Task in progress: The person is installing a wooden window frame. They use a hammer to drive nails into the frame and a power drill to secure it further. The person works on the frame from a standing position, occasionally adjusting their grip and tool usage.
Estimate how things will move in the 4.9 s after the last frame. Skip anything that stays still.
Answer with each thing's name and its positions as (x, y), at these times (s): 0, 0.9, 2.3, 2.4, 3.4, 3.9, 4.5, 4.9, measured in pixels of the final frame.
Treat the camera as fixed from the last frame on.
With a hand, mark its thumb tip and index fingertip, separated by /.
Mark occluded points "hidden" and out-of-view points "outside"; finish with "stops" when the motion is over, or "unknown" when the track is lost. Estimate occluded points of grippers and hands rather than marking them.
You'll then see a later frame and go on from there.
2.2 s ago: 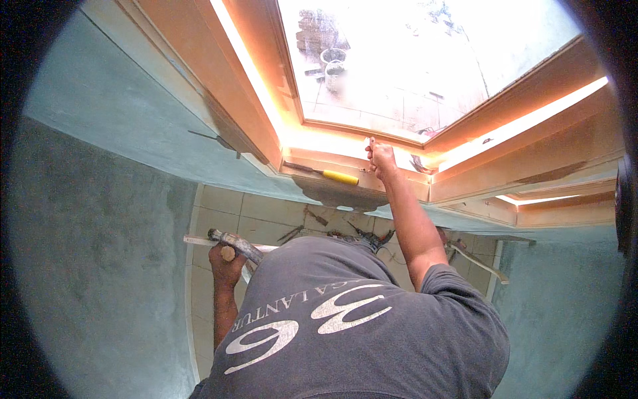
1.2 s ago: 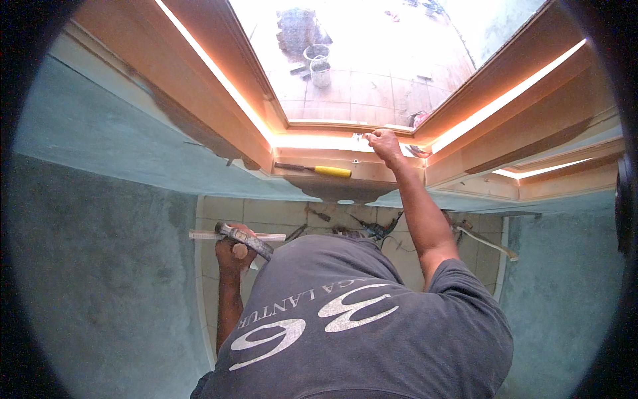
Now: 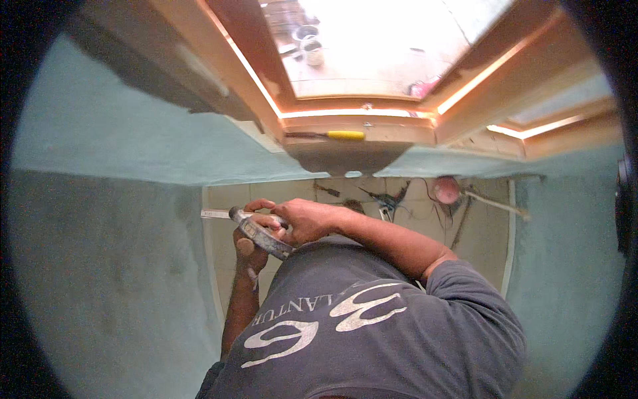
claw hammer with wooden handle: (263, 236) (273, 239) hidden hidden hidden hidden (310, 185) (363, 164)
chisel with brown wooden handle: (246, 251) (253, 242) hidden hidden hidden hidden (281, 186) (287, 192)
thin wooden stick: (244, 217) (542, 49) outside outside outside outside stops
wood-framed glass window sash: (369, 40) (369, 40) hidden hidden outside (357, 26) stops
left hand: (282, 230)/(274, 225) (264, 229)/(269, 216) (246, 188)/(251, 184) (246, 188)/(251, 184) (260, 204)/(259, 192) (258, 211)/(258, 202) (302, 172)/(305, 164) (297, 178)/(301, 169)
right hand: (282, 241)/(278, 226) (547, 81)/(551, 60) outside outside outside (439, 6)/outside (325, 209)/(325, 194) (366, 183)/(367, 182)

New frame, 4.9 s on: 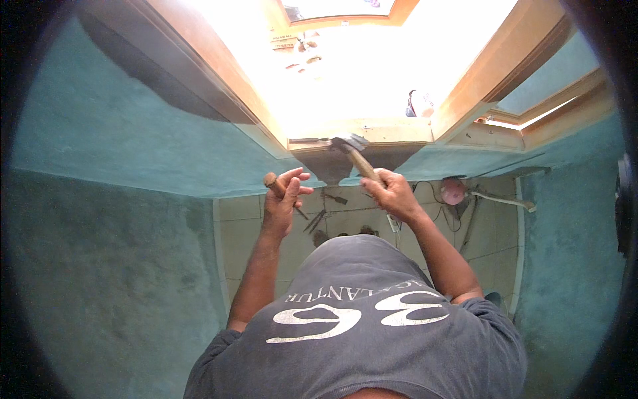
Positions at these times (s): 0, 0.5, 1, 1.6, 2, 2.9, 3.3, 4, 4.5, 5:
claw hammer with wooden handle: (363, 165) (409, 213) (415, 291) (408, 284) (430, 286) (482, 260) (516, 181) (513, 131) (516, 127) (510, 108)
chisel with brown wooden handle: (285, 196) (269, 249) (253, 269) (276, 235) (286, 252) (381, 207) (451, 175) (492, 149) (492, 143) (507, 109)
wood-framed glass window sash: (550, 78) (550, 78) (550, 78) (550, 78) (550, 78) (550, 78) (550, 78) (550, 78) (550, 78) (556, 50)
left hand: (294, 180)/(299, 171) (281, 234)/(279, 237) (265, 262)/(260, 265) (287, 237)/(281, 233) (297, 251)/(289, 246) (390, 209)/(388, 196) (456, 179)/(453, 163) (497, 151)/(490, 132) (497, 147)/(489, 128) (515, 112)/(512, 98)
right hand: (365, 184)/(368, 183) (404, 219)/(407, 219) (413, 294)/(414, 296) (407, 288)/(409, 288) (428, 289)/(430, 289) (483, 251)/(481, 253) (517, 173)/(512, 171) (513, 121)/(511, 119) (515, 117)/(512, 116) (511, 99)/(507, 98)

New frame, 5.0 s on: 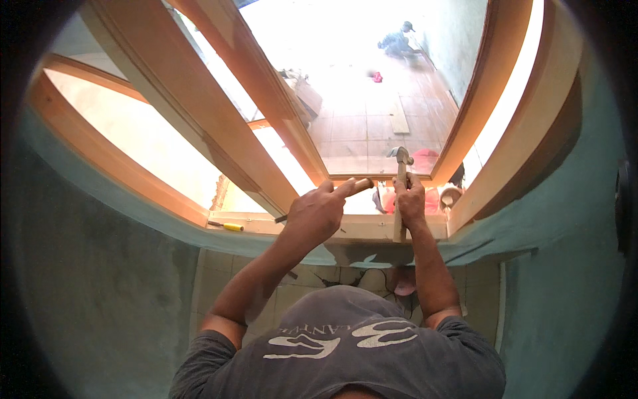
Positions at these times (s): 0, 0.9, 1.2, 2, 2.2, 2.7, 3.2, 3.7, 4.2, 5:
claw hammer with wooden handle: (401, 190) (397, 136) (399, 134) (395, 125) (397, 124) (396, 126) (396, 122) (395, 121) (395, 120) (407, 136)
chisel with brown wooden handle: (327, 199) (296, 103) (273, 83) (239, 70) (236, 70) (235, 72) (230, 64) (229, 60) stops
wood-framed glass window sash: (369, 75) (357, 28) (362, 29) (358, 32) (359, 31) (357, 35) (353, 39) (352, 37) (348, 34) (358, 48)
left hand: (341, 201)/(349, 183) (309, 101)/(303, 92) (288, 83)/(283, 76) (258, 68)/(246, 59) (254, 65)/(245, 58) (251, 67)/(240, 61) (247, 59)/(234, 52) (247, 58)/(233, 42) (248, 51)/(234, 44) (246, 46)/(233, 42)
right hand: (398, 177)/(399, 178) (391, 122)/(393, 127) (391, 120)/(393, 126) (388, 112)/(389, 116) (389, 111)/(389, 116) (388, 113)/(390, 117) (388, 108)/(389, 112) (388, 108)/(388, 111) (389, 109)/(388, 108) (401, 120)/(400, 125)

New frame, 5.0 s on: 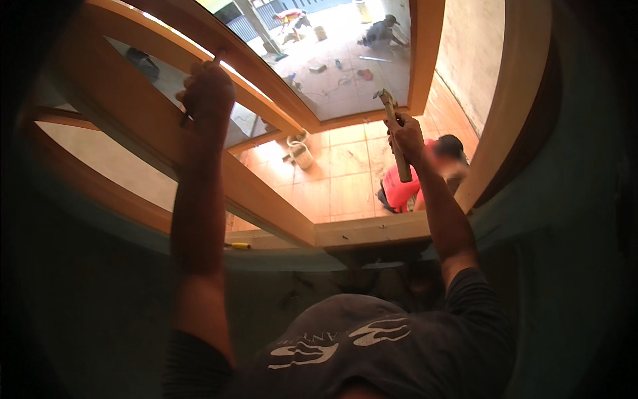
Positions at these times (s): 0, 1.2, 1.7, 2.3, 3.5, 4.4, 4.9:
claw hammer with wooden handle: (396, 134) (389, 298) (431, 314) (362, 328) (331, 312) stops
wood-framed glass window sash: (334, 52) (357, 86) (357, 86) (357, 86) hidden hidden hidden
corded power drill: hidden (361, 291) (361, 291) (361, 291) (356, 291) (348, 335) (342, 337)
long dark drill bit: hidden hidden (331, 283) (331, 283) (335, 283) (323, 316) (317, 321)
left hand: (220, 73)/(207, 71) (309, 356)/(306, 352) (301, 360)/(301, 358) (321, 363)/(315, 360) (338, 381)/(328, 379) (338, 326)/(344, 327) (331, 326)/(336, 330)
right hand: (388, 118)/(388, 123) (388, 306)/(389, 297) (425, 317)/(431, 313) (359, 331)/(366, 326) (351, 297)/(356, 286) (347, 341)/(353, 328) (350, 343)/(350, 330)

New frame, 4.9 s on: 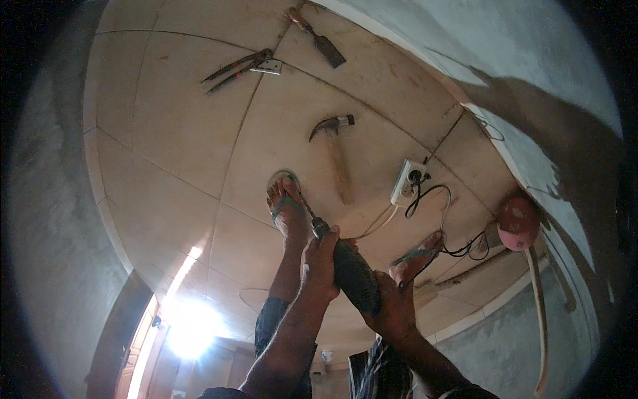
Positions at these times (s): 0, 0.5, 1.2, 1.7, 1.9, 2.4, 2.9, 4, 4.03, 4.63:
corded power drill: (352, 271) (364, 268) (365, 283) (364, 286) (363, 287) (363, 287) (368, 285) (364, 284) (366, 284) (369, 286)
long dark drill bit: (305, 203) (334, 180) (333, 204) (339, 209) (337, 211) (338, 210) (394, 182) stops
left hand: (336, 228)/(339, 234) (362, 227)/(357, 223) (372, 236)/(368, 246) (373, 246)/(368, 252) (373, 247)/(368, 252) (374, 248)/(370, 253) (377, 240)/(373, 247) (364, 243)/(365, 247) (365, 244)/(366, 247) (383, 270)/(380, 264)
right hand: (366, 304)/(381, 270) (353, 305)/(381, 259) (356, 317)/(384, 276) (356, 315)/(387, 278) (356, 315)/(385, 278) (355, 316)/(386, 278) (360, 312)/(391, 276) (432, 212)/(428, 208) (442, 177)/(439, 185) (426, 130)/(427, 131)

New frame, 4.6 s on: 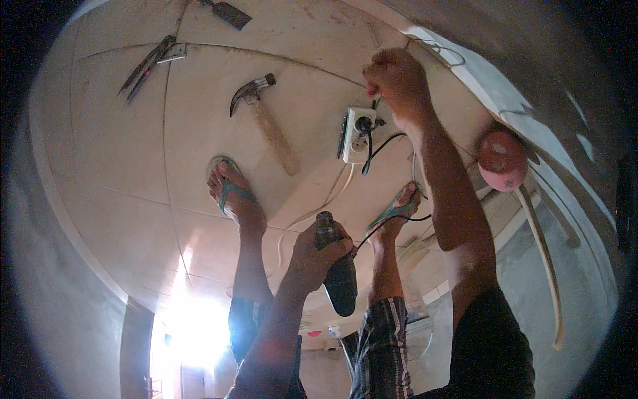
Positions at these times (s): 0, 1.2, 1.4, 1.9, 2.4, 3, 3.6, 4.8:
corded power drill: (336, 264) (333, 263) (333, 265) (327, 251) (319, 245) (350, 241) (334, 239) (309, 234)
short silver screwdriver bit: (371, 88) (329, 203) (330, 208) (314, 218) (245, 243) (356, 289) (306, 263) (279, 249)
left hand: (347, 243)/(343, 237) (350, 249)/(342, 242) (350, 250)/(342, 242) (347, 238)/(335, 233) (326, 230)/(308, 225) (385, 243)/(377, 248) (359, 233)/(347, 235) (328, 222)/(312, 222)
right hand: (367, 70)/(370, 70) (332, 200)/(322, 178) (332, 207)/(322, 190) (334, 212)/(311, 193) (381, 240)/(324, 217) (376, 242)/(329, 211) (336, 257)/(321, 214) (313, 258)/(304, 214)

